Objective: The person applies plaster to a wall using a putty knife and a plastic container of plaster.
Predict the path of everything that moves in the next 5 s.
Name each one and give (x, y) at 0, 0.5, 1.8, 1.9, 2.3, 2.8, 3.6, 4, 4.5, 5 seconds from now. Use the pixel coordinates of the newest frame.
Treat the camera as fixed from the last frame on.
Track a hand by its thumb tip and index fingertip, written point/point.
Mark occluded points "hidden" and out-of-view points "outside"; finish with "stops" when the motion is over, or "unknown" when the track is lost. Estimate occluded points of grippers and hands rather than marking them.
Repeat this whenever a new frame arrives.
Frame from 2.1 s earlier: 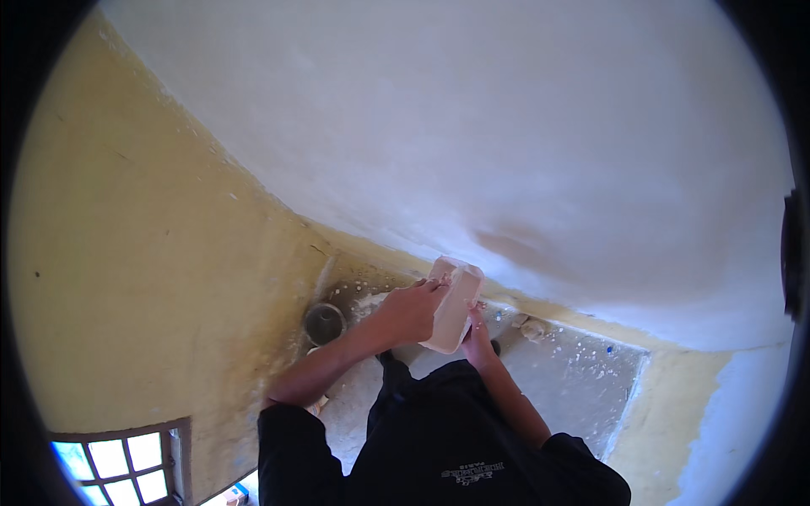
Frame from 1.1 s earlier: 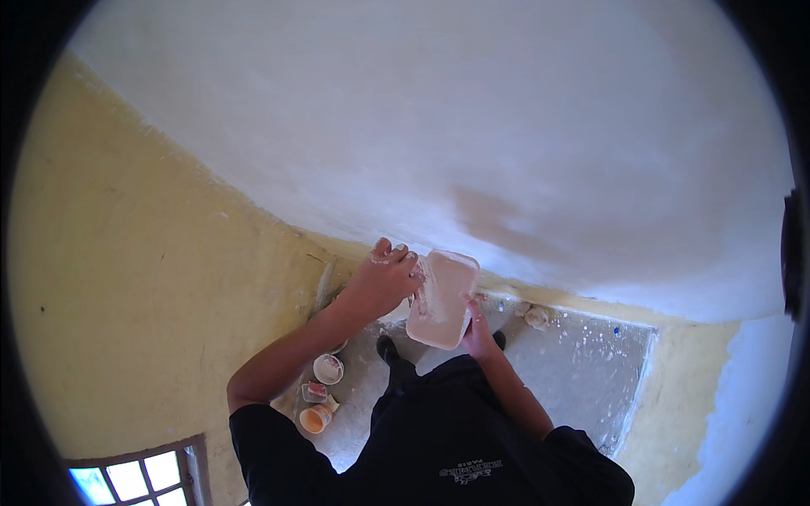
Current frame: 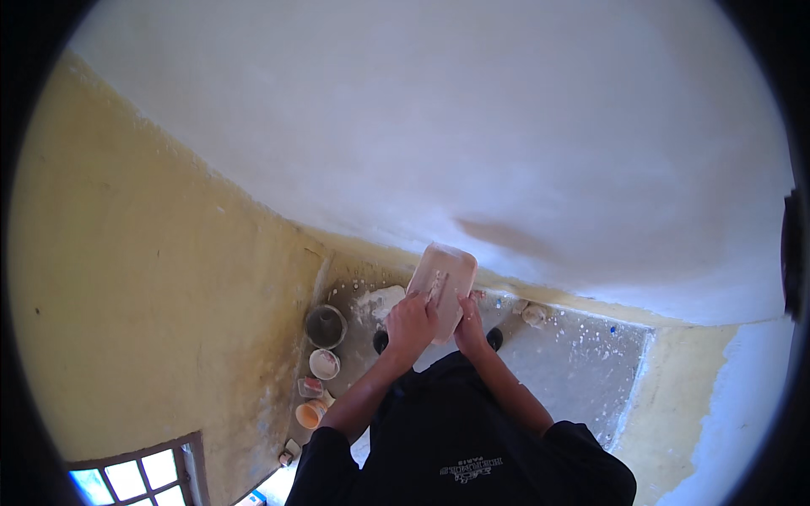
plastic plaster container: (444, 286) (439, 278) (457, 301) (459, 299) (454, 306) (478, 310) (489, 313) (495, 315) (490, 321) (491, 321)
red putty knife: (437, 290) (443, 295) (386, 272) (384, 263) (385, 254) (425, 247) (404, 245) (425, 254) (391, 262) (440, 281)
left hand: (430, 301)/(424, 304) (435, 300)/(430, 302) (376, 287)/(378, 280) (378, 277)/(377, 269) (383, 260)/(383, 258) (437, 257)/(438, 259) (413, 254)/(408, 252) (431, 267)/(427, 264) (397, 267)/(394, 262) (444, 290)/(442, 286)
right hand: (460, 296)/(456, 286) (457, 290)/(451, 280) (479, 299)/(471, 292) (481, 298)/(475, 290) (476, 300)/(468, 294) (499, 307)/(487, 305) (510, 309)/(493, 308) (515, 309)/(498, 309) (512, 315)/(494, 315) (514, 316)/(496, 316)

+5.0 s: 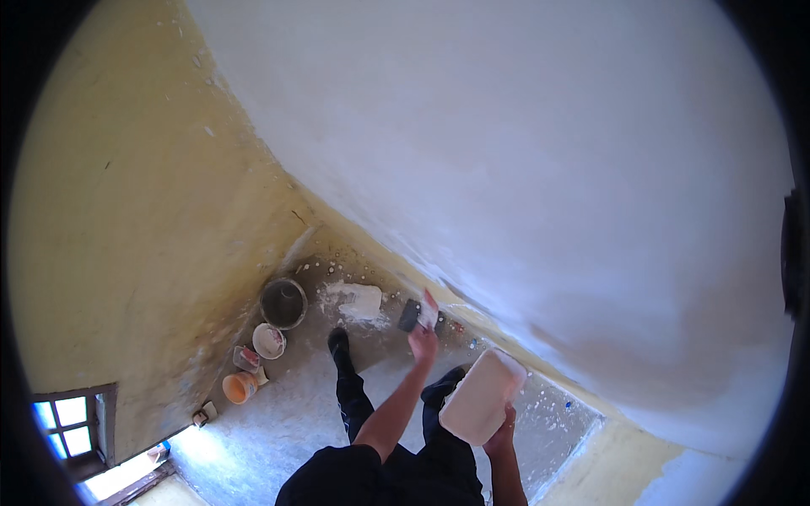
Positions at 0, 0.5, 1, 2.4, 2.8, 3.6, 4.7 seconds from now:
red putty knife: (428, 311) (393, 251) (369, 235) (386, 256) (383, 245) (437, 286) (445, 292)
left hand: (428, 324)/(428, 318) (389, 256)/(391, 253) (365, 244)/(367, 235) (383, 257)/(385, 256) (384, 253)/(385, 245) (443, 296)/(432, 277) (452, 318)/(445, 298)

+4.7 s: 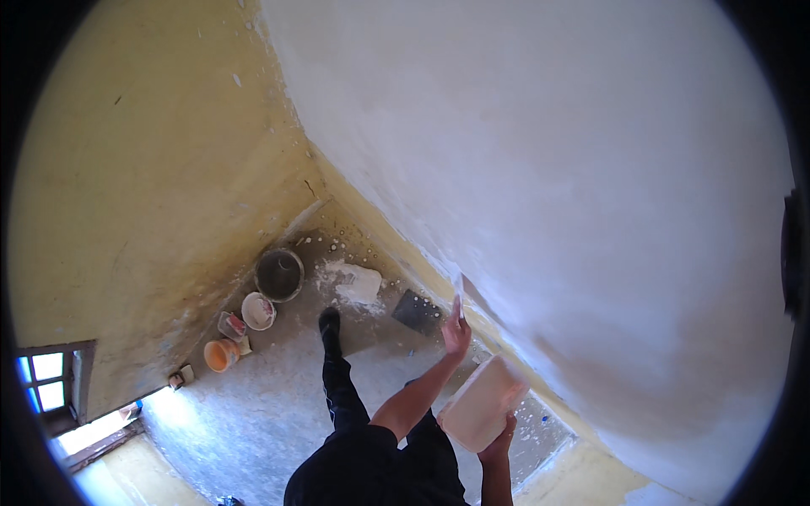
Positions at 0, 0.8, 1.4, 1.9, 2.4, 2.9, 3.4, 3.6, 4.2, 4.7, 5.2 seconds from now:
plastic plaster container: (482, 404) (488, 407) (477, 403) (483, 401) (478, 401) (480, 403) (488, 396) (496, 399) (496, 409) (492, 415) (497, 410)
red putty knife: (458, 292) (469, 320) (419, 242) (424, 273) (430, 262) (386, 227) (455, 278) (454, 305) (464, 321) (407, 242) (472, 292)
left hand: (461, 319)/(457, 298) (465, 336)/(466, 323) (420, 255)/(421, 259) (417, 291)/(417, 294) (435, 283)/(427, 264) (385, 234)/(389, 236) (453, 303)/(448, 287) (453, 325)/(454, 313) (464, 334)/(463, 322) (413, 255)/(412, 253) (480, 314)/(473, 299)

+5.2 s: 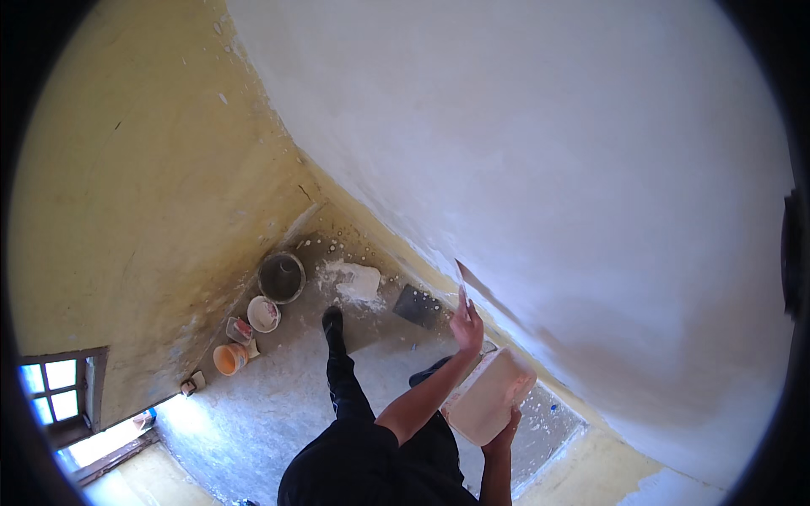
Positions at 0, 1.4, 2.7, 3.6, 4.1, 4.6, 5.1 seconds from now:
plastic plaster container: (490, 396) (460, 360) (435, 361) (486, 414) outside (427, 488) (435, 479)
red putty knife: (461, 281) (394, 322) (410, 353) (351, 275) (403, 276) (328, 222) (340, 219)
left hand: (470, 302)/(462, 288) (376, 320)/(373, 315) (387, 348)/(389, 351) (344, 290)/(347, 279) (398, 293)/(399, 291) (330, 233)/(332, 232) (341, 235)/(347, 233)
right hand: (519, 404)/(499, 387) (488, 370)/(470, 355) (472, 367)/(447, 344) (512, 428)/(499, 402) outside/(467, 505) (460, 504)/(448, 478) (470, 495)/(452, 469)

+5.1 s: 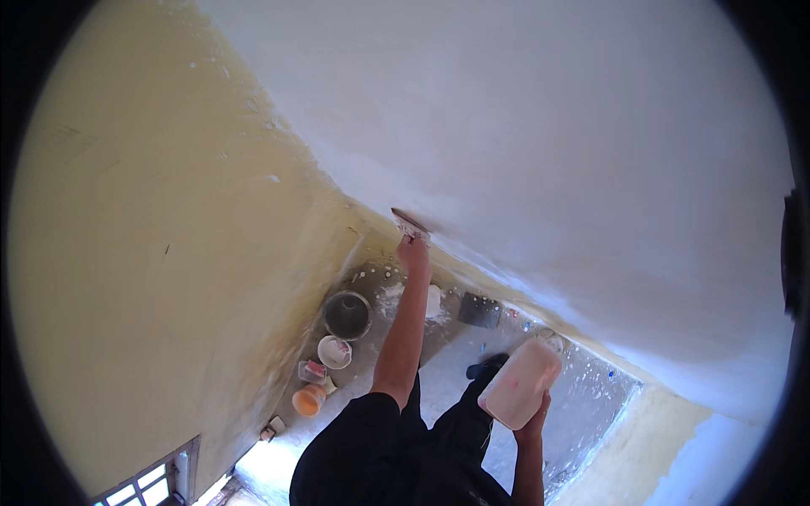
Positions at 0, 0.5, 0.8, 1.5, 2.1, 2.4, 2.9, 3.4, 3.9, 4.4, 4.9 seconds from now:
plastic plaster container: (520, 383) (506, 383) (498, 382) (482, 385) (479, 374) (476, 372) (497, 378) (493, 381) (474, 336) (427, 317) (427, 310)
red putty knife: (410, 224) (367, 205) (384, 205) (403, 243) (392, 216) (372, 229) (453, 270) (401, 237) (378, 207) (413, 293) (428, 315)
left hand: (414, 233)/(417, 232) (372, 221)/(374, 216) (399, 220)/(388, 207) (405, 247)/(405, 244) (387, 226)/(388, 220) (377, 238)/(375, 234) (452, 285)/(447, 276) (404, 241)/(405, 238) (365, 223)/(371, 217) (413, 310)/(407, 300) (415, 322)/(410, 317)

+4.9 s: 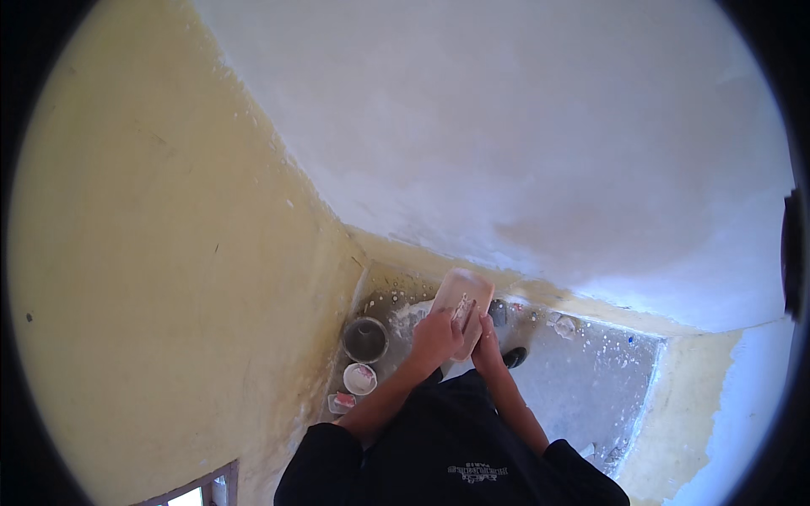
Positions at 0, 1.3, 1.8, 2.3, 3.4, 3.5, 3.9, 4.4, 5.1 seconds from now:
plastic plaster container: (462, 307) (503, 334) (515, 376) (514, 360) (528, 353) stops
red putty knife: (466, 311) (403, 286) (411, 251) (401, 267) (454, 246) (448, 250) (415, 239) (443, 267) (437, 235)
left hand: (456, 321)/(450, 317) (395, 298)/(397, 292) (416, 253)/(419, 256) (406, 270)/(406, 271) (455, 262)/(456, 257) (449, 265)/(450, 260) (425, 246)/(422, 246) (451, 273)/(455, 279) (454, 245)/(453, 242)
right hand: (481, 314)/(472, 307) (529, 336)/(512, 327) (536, 375)/(524, 363) (540, 358)/(525, 349) (555, 353)/(539, 344) stops

